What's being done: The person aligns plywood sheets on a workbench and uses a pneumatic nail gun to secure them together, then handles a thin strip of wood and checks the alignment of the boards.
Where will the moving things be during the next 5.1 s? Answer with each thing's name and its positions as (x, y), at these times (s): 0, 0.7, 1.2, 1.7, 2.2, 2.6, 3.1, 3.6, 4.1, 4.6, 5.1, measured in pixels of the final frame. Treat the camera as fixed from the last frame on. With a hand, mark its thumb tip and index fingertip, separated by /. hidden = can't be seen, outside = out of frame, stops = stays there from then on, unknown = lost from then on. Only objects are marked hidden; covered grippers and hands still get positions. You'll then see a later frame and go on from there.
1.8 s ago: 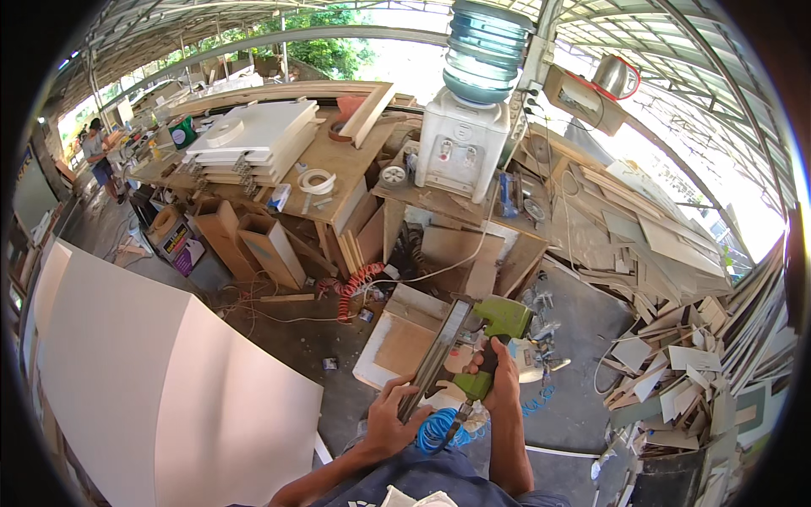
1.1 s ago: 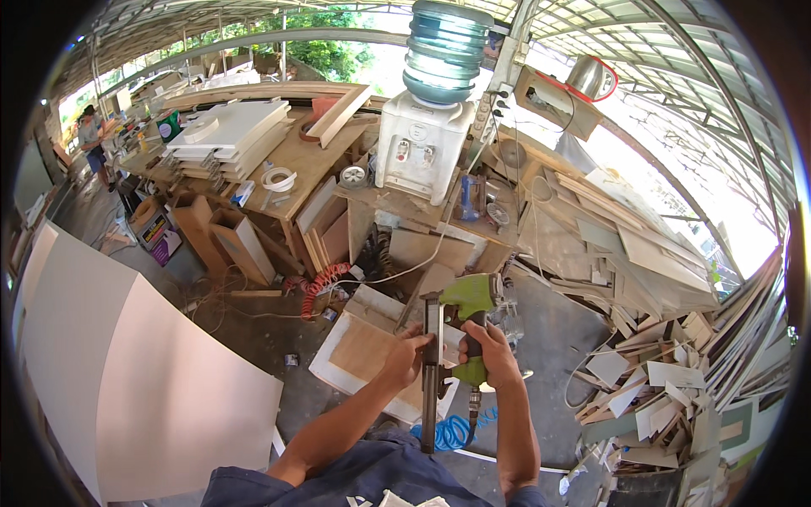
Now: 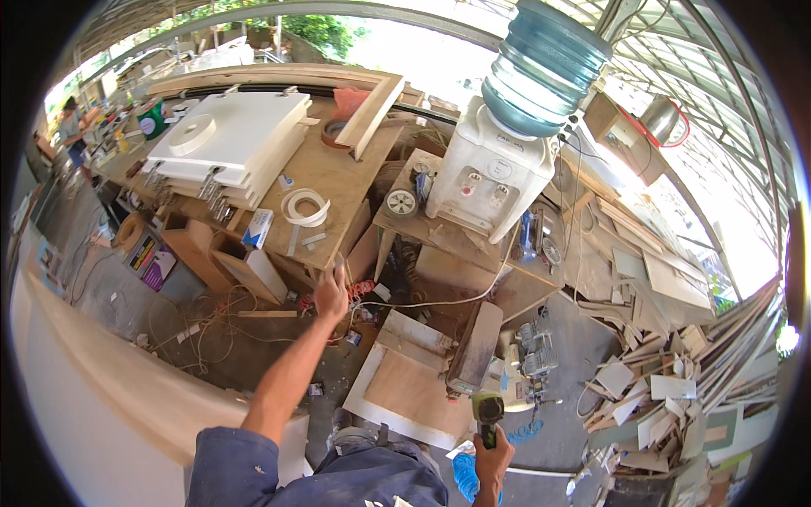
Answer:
green pneumatic nail gun: (488, 413) (489, 464) (489, 461) (489, 477) (492, 489) outside outside outside outside outside outside
strip of metal nails: (294, 240) (294, 240) (294, 240) (289, 236) (286, 243) (408, 265) outside hidden hidden hidden hidden
blue coiled air hose: (469, 472) (439, 453) (431, 475) (437, 479) (435, 487) (492, 501) outside outside outside outside outside
left hand: (340, 268)/(335, 265) (296, 238)/(284, 235) (283, 245)/(279, 244) (286, 243)/(280, 243) (287, 248)/(285, 247) (407, 279)/(411, 270) outside outside outside outside outside
right hand: (476, 437)/(488, 428) (472, 473)/(475, 474) (471, 475)/(474, 476) (469, 490)/(473, 493) (476, 499)/(477, 500) outside outside outside outside outside outside

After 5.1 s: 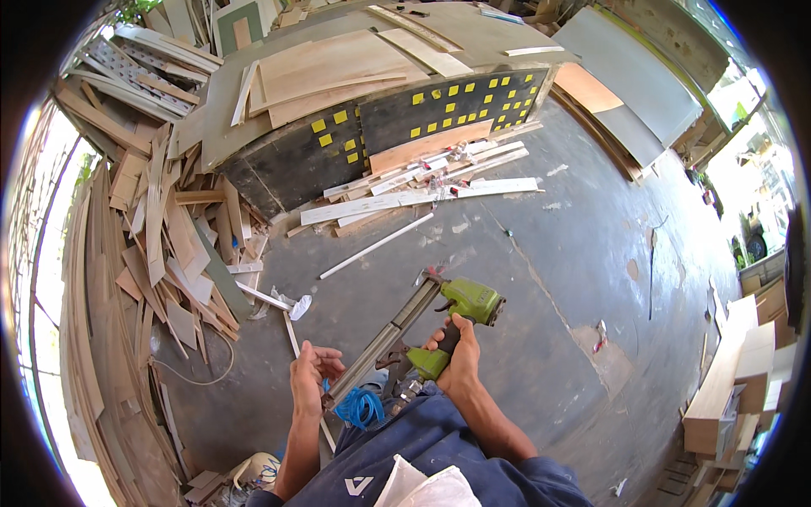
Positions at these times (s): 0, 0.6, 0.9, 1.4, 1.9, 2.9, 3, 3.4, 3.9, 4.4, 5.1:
green pneumatic nail gun: (444, 322) (455, 146) (477, 104) (463, 69) (454, 78) (448, 57) stops
thin wooden strip: (329, 86) (329, 86) (329, 86) (329, 86) (334, 98) (369, 91) (366, 99) (353, 121) (357, 114) (356, 111) (351, 103)
blue coiled air hose: (357, 406) (364, 250) (368, 182) (408, 148) (414, 152) (389, 139) stops
left hand: (304, 344)/(335, 356) (329, 152)/(347, 150) (307, 149)/(311, 152) (338, 108)/(330, 115) (336, 112)/(320, 126) (359, 125)/(361, 115) (359, 128)/(359, 118) (315, 133)/(286, 138) (279, 175)/(287, 167) (265, 162)/(269, 162) (274, 150)/(264, 157)
right hand: (457, 319)/(449, 326) (462, 158)/(450, 164) (482, 109)/(477, 113) (462, 69)/(464, 74) (462, 75)/(470, 83) (439, 97)/(433, 106) (440, 106)/(436, 115) (422, 111)/(418, 119) (438, 106)/(425, 114) (435, 104)/(424, 110) (420, 92)/(424, 107)

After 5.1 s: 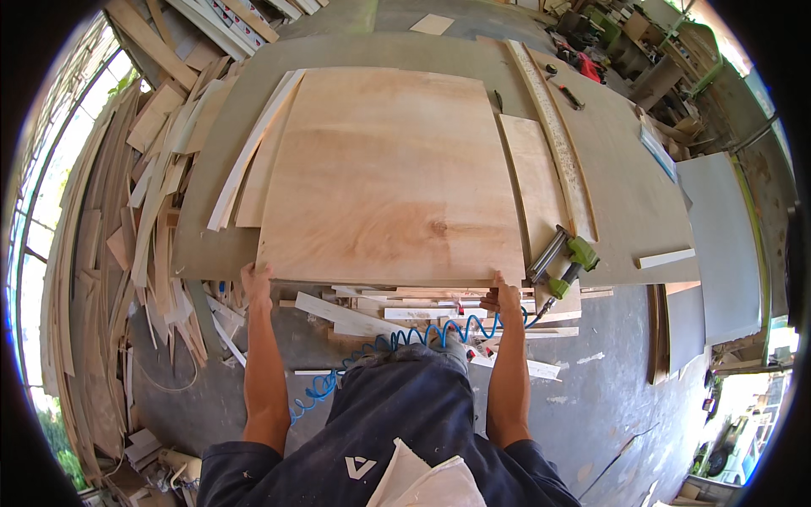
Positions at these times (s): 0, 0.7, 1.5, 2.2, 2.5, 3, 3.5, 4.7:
left hand: (268, 264)/(256, 262) (273, 274)/(262, 255) (266, 282)/(260, 257) (259, 286)/(260, 258) (258, 282)/(262, 260) (256, 287)/(259, 259) (254, 283)/(257, 259) (262, 273)/(257, 270)
right hand: (499, 271)/(491, 290) (507, 290)/(518, 271) (515, 290)/(519, 284) (517, 290)/(523, 278) (518, 291)/(522, 278) (514, 291)/(518, 281) (516, 293)/(516, 282) (521, 282)/(523, 287)

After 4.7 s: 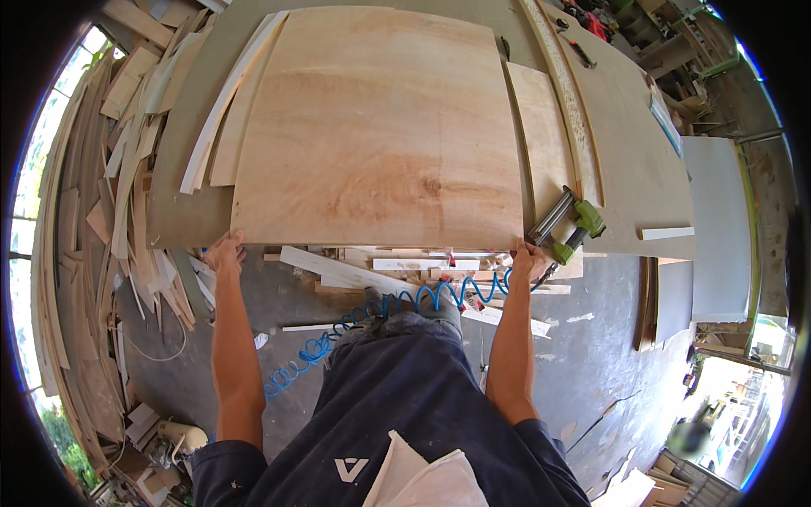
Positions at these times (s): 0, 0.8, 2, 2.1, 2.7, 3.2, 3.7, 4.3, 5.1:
large plywood sheet: (383, 122) (385, 124) (381, 122) (384, 121) (385, 129) (397, 118) (398, 118) (396, 113) (394, 110)
left hand: (241, 233)/(235, 230) (237, 231)/(232, 230) (234, 232)/(228, 227) (233, 232)/(229, 228) (437, 220)/(435, 198) (491, 251)/(508, 235) (489, 251)/(506, 240) stops
right hand: (520, 239)/(521, 244) (519, 237)/(519, 241) (512, 238)/(515, 244) (514, 237)/(514, 244) (507, 249)/(508, 249) (487, 270)/(485, 264) (496, 256)/(496, 251) (494, 255)/(494, 250) (500, 256)/(505, 258)

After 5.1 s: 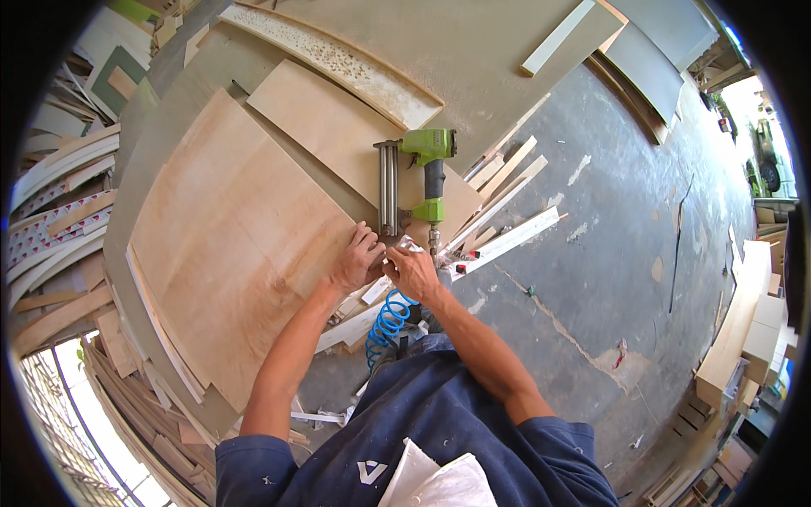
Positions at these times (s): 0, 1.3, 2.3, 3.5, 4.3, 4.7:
green pneumatic nail gun: (421, 169) (459, 210) (401, 264) (394, 261) stops
blue coiled air hose: (390, 317) (415, 319) (420, 337) stops
left hand: (381, 268)/(380, 251) (376, 263)/(380, 241) (387, 261)/(384, 241) (385, 263)/(383, 226) stops
right hand: (388, 265)/(394, 262) (468, 246)/(461, 218) (413, 279)/(418, 282) (407, 275)/(413, 278) stops

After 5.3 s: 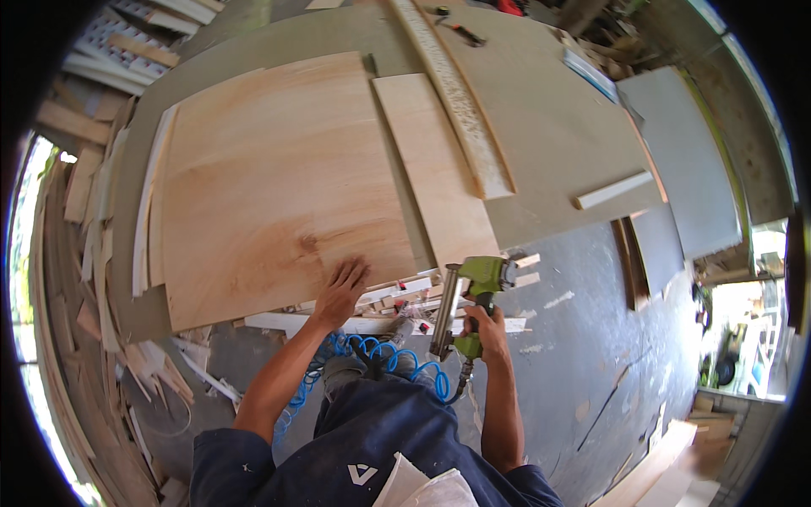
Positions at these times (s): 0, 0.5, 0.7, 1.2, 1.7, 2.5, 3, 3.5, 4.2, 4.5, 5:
green pneumatic nail gun: (474, 294) (451, 283) (435, 283) (392, 283) (372, 284) (257, 304) (212, 326) stops
large plywood sheet: (281, 188) (281, 188) (281, 188) (264, 192) (257, 200) (235, 231) (211, 245) stops
blue coiled air hose: (370, 351) (338, 357) (318, 362) (289, 367) (284, 372) (259, 387) (245, 398) stops
left hand: (360, 292)/(368, 268) (219, 324)/(198, 327) (187, 324)/(186, 329) (195, 318)/(188, 325) (194, 330)/(194, 327) (205, 340)/(204, 326) (208, 335)/(208, 321) (206, 335)/(208, 328) (208, 335)/(209, 330) (208, 335)/(211, 330) (203, 327)/(215, 323)
right hand: (468, 307)/(465, 302) (444, 297)/(440, 285) (429, 295)/(425, 282) (385, 294)/(383, 283) (368, 298)/(365, 283) (263, 327)/(262, 316) (225, 344)/(229, 340) stops

